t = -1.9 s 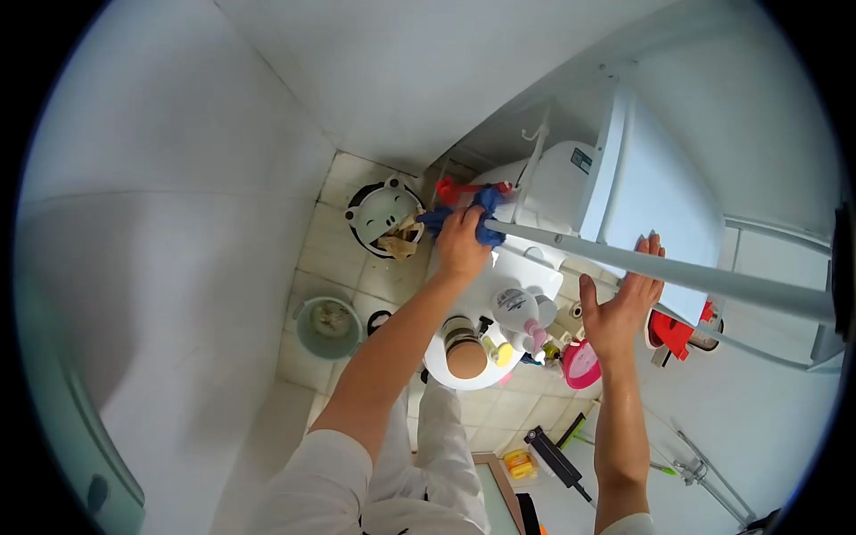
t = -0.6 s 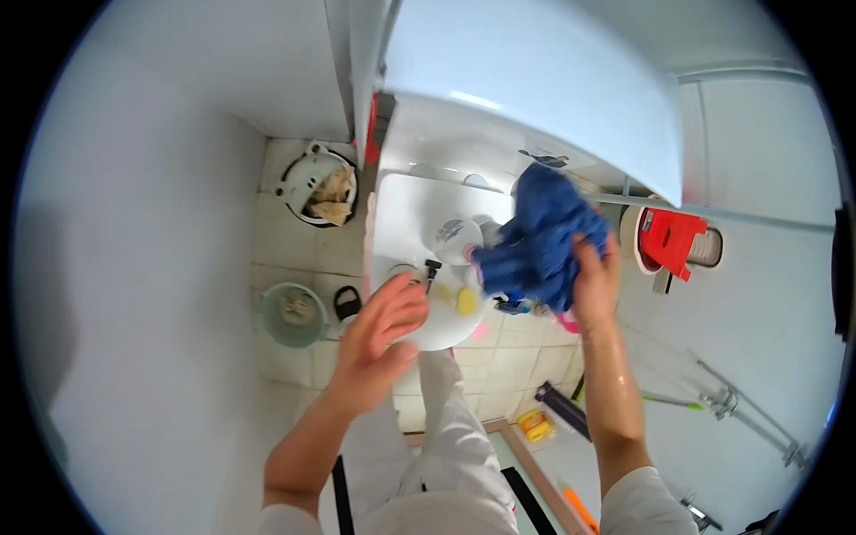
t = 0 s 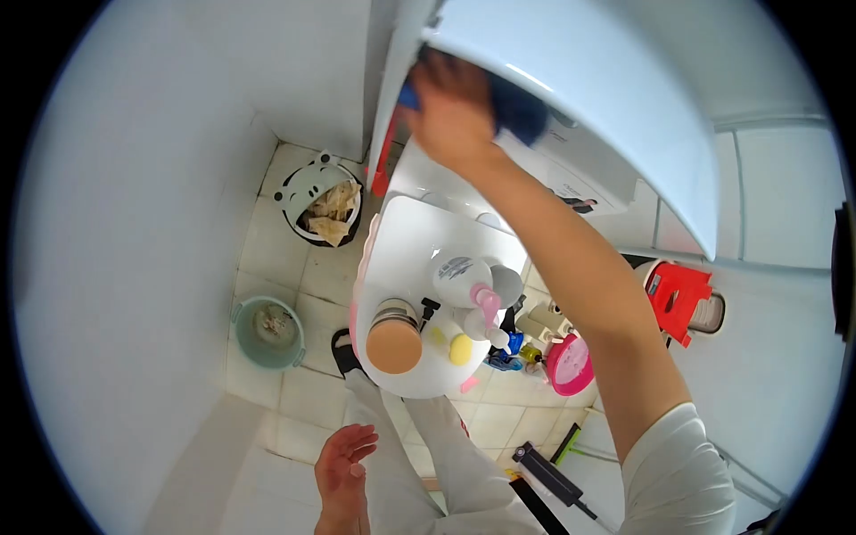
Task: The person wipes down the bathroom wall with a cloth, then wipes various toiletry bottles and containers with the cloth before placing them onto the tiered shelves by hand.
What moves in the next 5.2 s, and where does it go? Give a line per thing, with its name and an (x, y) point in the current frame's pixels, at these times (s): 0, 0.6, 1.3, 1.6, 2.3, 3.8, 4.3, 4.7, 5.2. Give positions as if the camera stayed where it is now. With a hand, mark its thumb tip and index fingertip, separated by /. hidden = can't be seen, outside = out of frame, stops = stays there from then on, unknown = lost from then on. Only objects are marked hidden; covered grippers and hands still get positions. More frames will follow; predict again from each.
blue cloth: (502, 107) (595, 189) (598, 209) (610, 225) (645, 466) (705, 503) hidden outside outside
left hand: (361, 464)/(354, 424) (327, 449)/(329, 420) (403, 456)/(390, 421) (423, 501)/(407, 462) unknown
right hand: (413, 107)/(412, 66) (572, 128)/(579, 115) (608, 176)/(620, 161) (607, 231)/(633, 206) (677, 457)/(672, 443) (708, 503)/(706, 498) unknown

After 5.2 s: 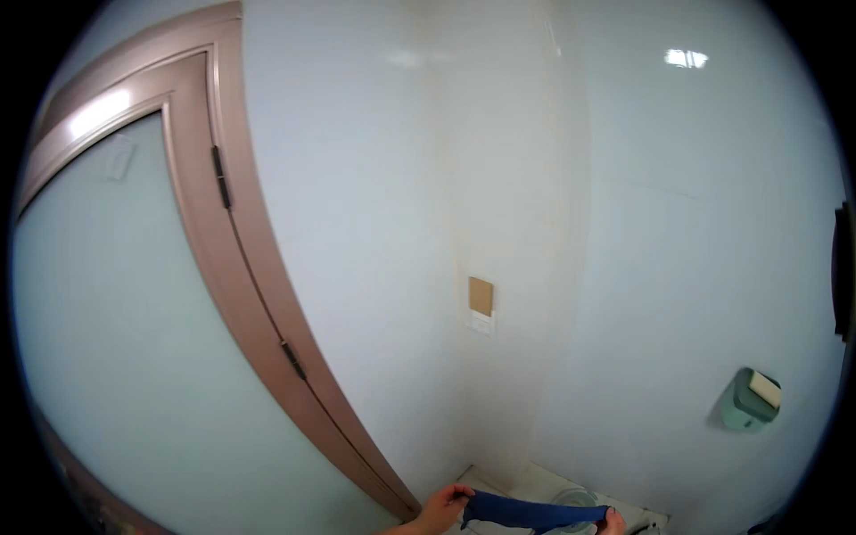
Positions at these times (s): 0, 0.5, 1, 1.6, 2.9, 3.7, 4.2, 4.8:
blue cloth: (532, 514) (534, 476) (368, 283) (272, 198) hidden (367, 37) (420, 213) (397, 231)
left hand: (465, 503)/(470, 487) (466, 529)/(470, 506) (356, 504)/(359, 481) (327, 460)/(331, 451) unknown
right hand: (607, 511)/(601, 509) (611, 447)/(631, 429) (342, 333)/(333, 320) (264, 229)/(267, 191) unknown

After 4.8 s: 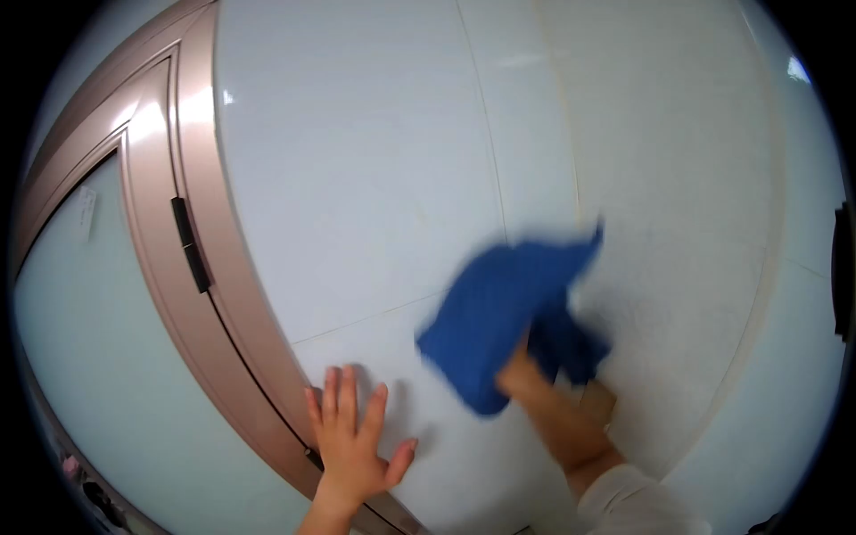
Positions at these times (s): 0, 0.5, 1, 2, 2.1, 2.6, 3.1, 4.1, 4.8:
blue cloth: (508, 314) (439, 162) (436, 140) (354, 433) (402, 495) (324, 334) (426, 479) (426, 347) (515, 398)
left hand: (407, 440)/(381, 390) (426, 498)/(411, 471) (401, 530)/(387, 508) outside outside outside (589, 440)/(585, 405) outside outside
right hand: (458, 319)/(481, 276) (376, 201)/(413, 129) (351, 89)/(399, 49) (317, 442)/(332, 419) (346, 489)/(351, 467) (278, 393)/(278, 378) (414, 489)/(401, 490) (397, 417)/(398, 402) (470, 425)/(479, 402)

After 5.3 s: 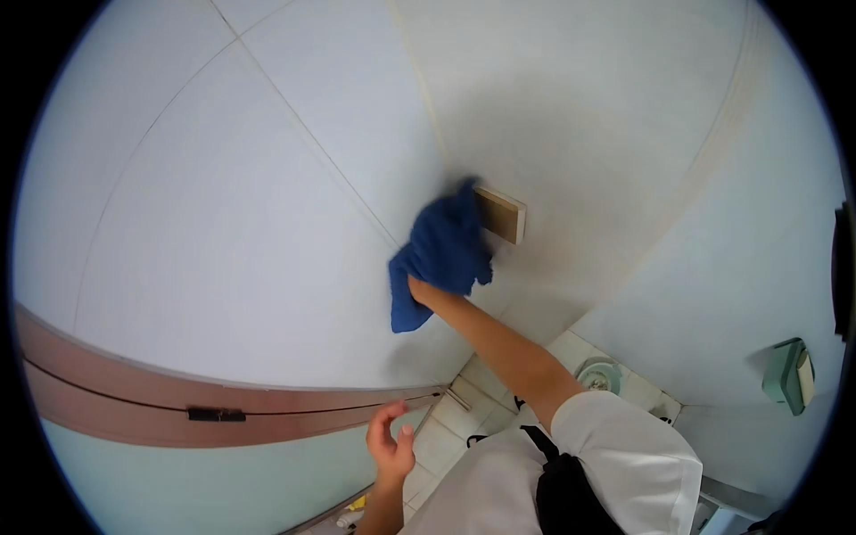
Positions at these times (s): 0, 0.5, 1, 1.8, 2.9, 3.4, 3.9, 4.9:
blue cloth: (441, 254) (547, 336) (496, 205) (476, 202) outside outside outside outside
left hand: (407, 424)/(395, 406) (525, 350)/(518, 323) (483, 193)/(463, 184) (463, 188)/(445, 184) outside outside outside outside
right hand: (404, 264)/(408, 242) (532, 359)/(526, 343) (587, 378)/(579, 336) (566, 405)/(561, 369) outside outside outside outside

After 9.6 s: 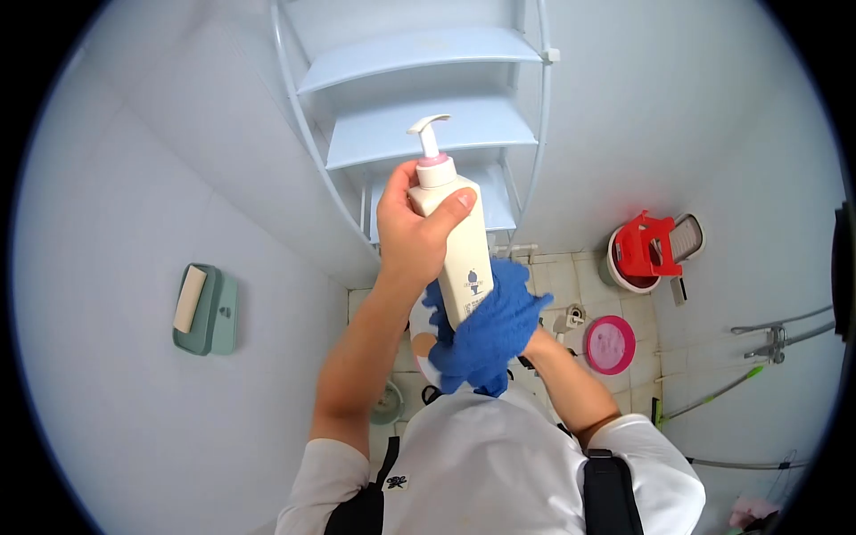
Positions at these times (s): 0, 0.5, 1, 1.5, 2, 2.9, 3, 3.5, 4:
blue cloth: (490, 332) (490, 348) (510, 317) (527, 283) (509, 301) (562, 338) (560, 340) (575, 359) (624, 422)
cream pump bottle with pink collar: (455, 241) (456, 253) (443, 280) (442, 305) (468, 345) (323, 16) (319, 10) (318, 18) (318, 18)
left hand: (464, 190)/(441, 166) (449, 256)/(451, 192) (474, 298)/(441, 248) (484, 307)/(482, 270) (477, 357)/(474, 309) outside outside (330, 24)/(309, 18) (538, 343)/(542, 326)
right hand: (457, 307)/(456, 283) (499, 280)/(474, 272) (475, 313)/(476, 280) (489, 285)/(493, 263) (507, 256)/(496, 255) (583, 307)/(573, 320) (583, 308)/(571, 320) (596, 332)/(583, 354) (626, 407)/(626, 398)

